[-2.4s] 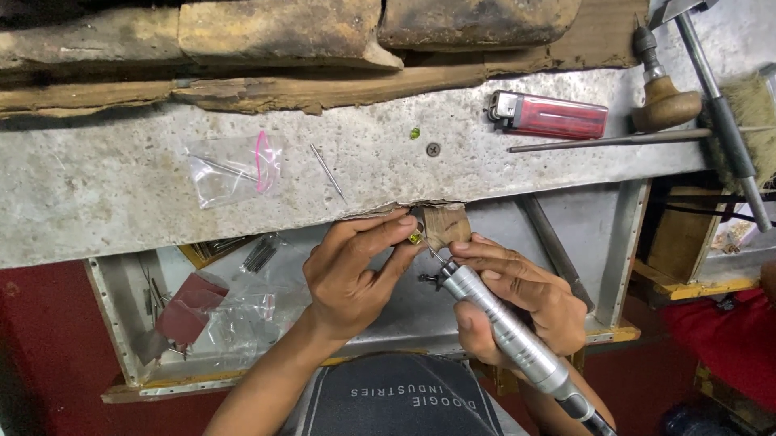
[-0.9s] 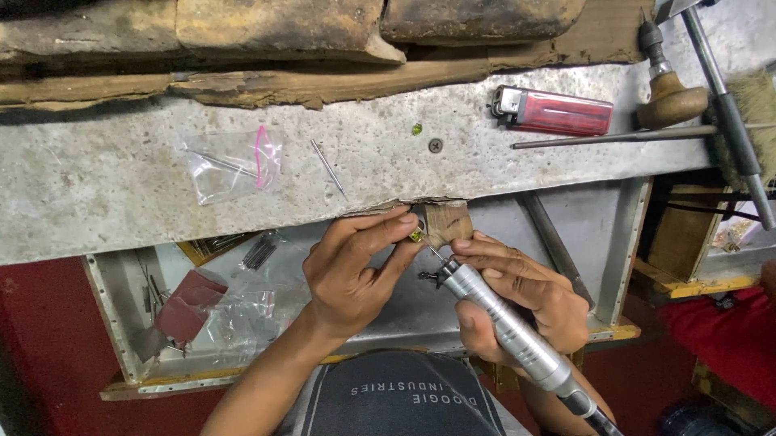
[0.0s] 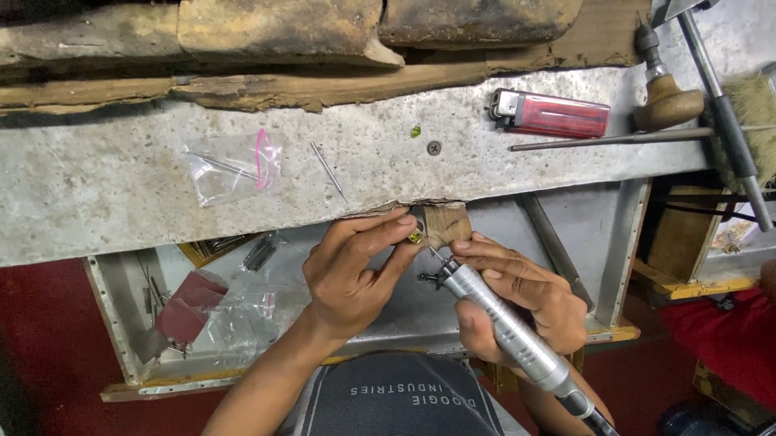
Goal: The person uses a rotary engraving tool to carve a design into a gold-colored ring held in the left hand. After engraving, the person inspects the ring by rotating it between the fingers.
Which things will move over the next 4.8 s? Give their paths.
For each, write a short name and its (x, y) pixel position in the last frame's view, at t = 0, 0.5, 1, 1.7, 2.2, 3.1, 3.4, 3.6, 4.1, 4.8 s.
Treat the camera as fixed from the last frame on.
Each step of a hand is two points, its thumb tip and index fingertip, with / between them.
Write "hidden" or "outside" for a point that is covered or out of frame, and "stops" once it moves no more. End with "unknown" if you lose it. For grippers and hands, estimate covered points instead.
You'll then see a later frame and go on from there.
left hand: (418, 240)/(405, 226) (418, 239)/(406, 225) (417, 239)/(405, 228) (417, 239)/(405, 228) (419, 245)/(387, 224) (416, 241)/(397, 229) stops

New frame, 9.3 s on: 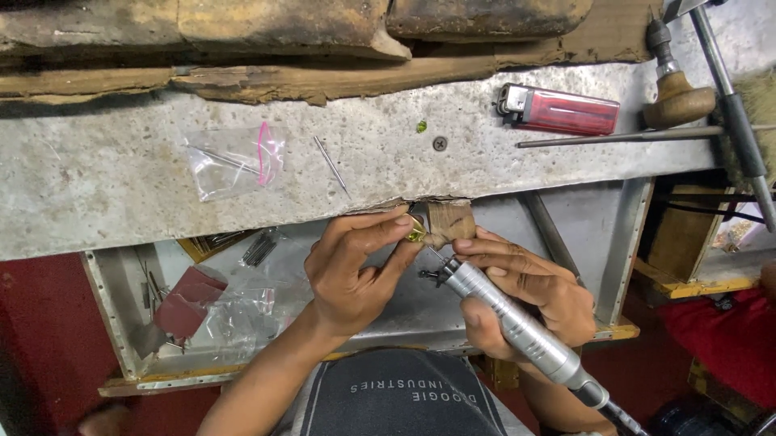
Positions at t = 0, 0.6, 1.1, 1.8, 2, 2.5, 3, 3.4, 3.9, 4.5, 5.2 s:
right hand: (466, 309)/(470, 278) (468, 310)/(466, 269) (467, 308)/(472, 271) (468, 308)/(470, 266) (469, 309)/(477, 261) (470, 307)/(479, 261) (470, 306)/(479, 263) (470, 308)/(481, 263) (470, 308)/(476, 264) (469, 308)/(479, 261) (467, 309)/(469, 270)

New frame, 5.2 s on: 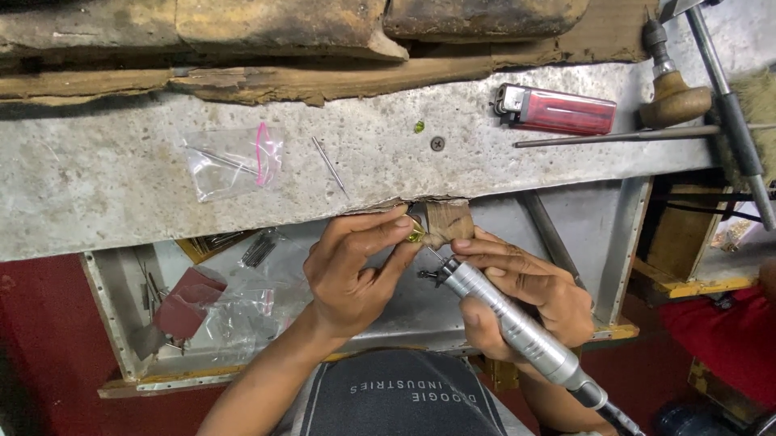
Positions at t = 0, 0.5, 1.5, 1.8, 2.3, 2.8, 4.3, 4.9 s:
gold ring with green stones: (415, 231) (415, 231) (435, 313) (459, 360) (464, 364) (460, 367) (442, 307) (398, 302)
silver rotary engraving tool: (520, 325) (519, 324) (564, 362) outside outside outside (615, 410) (494, 231)
left hand: (417, 241)/(403, 227) (416, 241)/(402, 227) (425, 328)/(436, 300) (438, 368)/(457, 331) (446, 364)/(466, 328) (448, 381)/(458, 339) (424, 313)/(443, 308) (397, 323)/(396, 307)
right hand: (465, 309)/(467, 270) (464, 311)/(466, 279) (481, 315)/(515, 316) (495, 380)/(549, 389) (490, 394)/(566, 409) (498, 387)/(566, 403) (539, 374)/(568, 346) (474, 244)/(469, 246)

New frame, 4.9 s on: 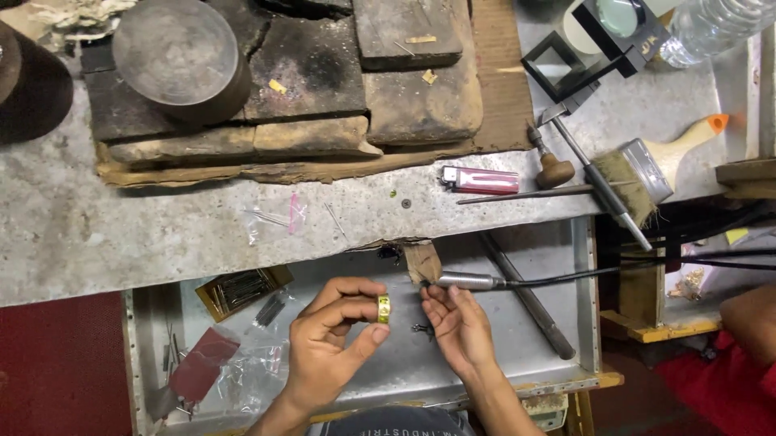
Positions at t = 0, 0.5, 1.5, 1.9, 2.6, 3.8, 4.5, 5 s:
gold ring with green stones: (383, 309) (376, 308) (357, 308) (353, 306) (355, 311) (362, 319) (369, 323) (371, 320)
small green gemstone: (393, 194) (393, 194) (393, 194) (393, 194) hidden (372, 319) (374, 321) (378, 324)
left hand: (383, 324)/(383, 314) (377, 324)/(379, 310) (357, 325)/(359, 311) (353, 323)/(355, 313) (355, 327)/(353, 317) (363, 339)/(366, 326) stops
right hand: (451, 289)/(447, 291) (499, 416)/(502, 432) (386, 195)/(392, 190) (420, 187)/(419, 177) (401, 187)/(406, 187) (376, 332)/(378, 322) (375, 334)/(382, 325) (383, 333)/(394, 324)

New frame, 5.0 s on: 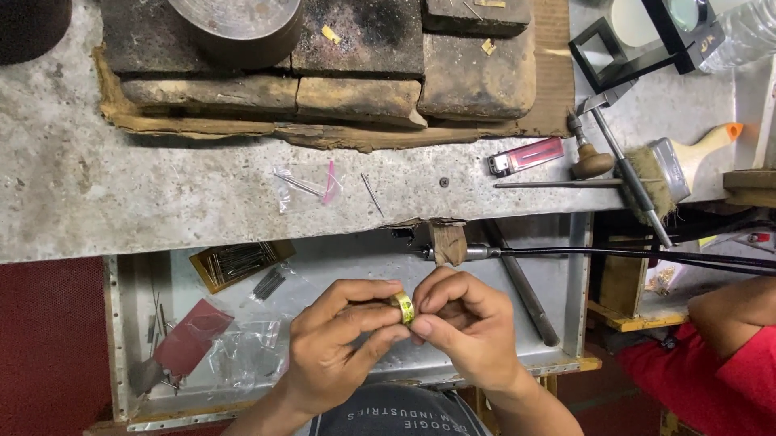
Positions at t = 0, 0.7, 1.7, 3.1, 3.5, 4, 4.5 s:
gold ring with green stones: (404, 308) (410, 317) (419, 318) (417, 329) stops
small green gemstone: (409, 311) (412, 311) (422, 318) (420, 321) stops
left hand: (402, 329)/(401, 314) (410, 341)/(399, 303) (419, 339)/(414, 311) (415, 351)/(410, 314) (417, 355)/(410, 314) stops
right hand: (416, 321)/(426, 312) (430, 324)/(429, 313) (421, 326)/(417, 322) (426, 341)/(417, 334) (427, 342)/(417, 334) stops

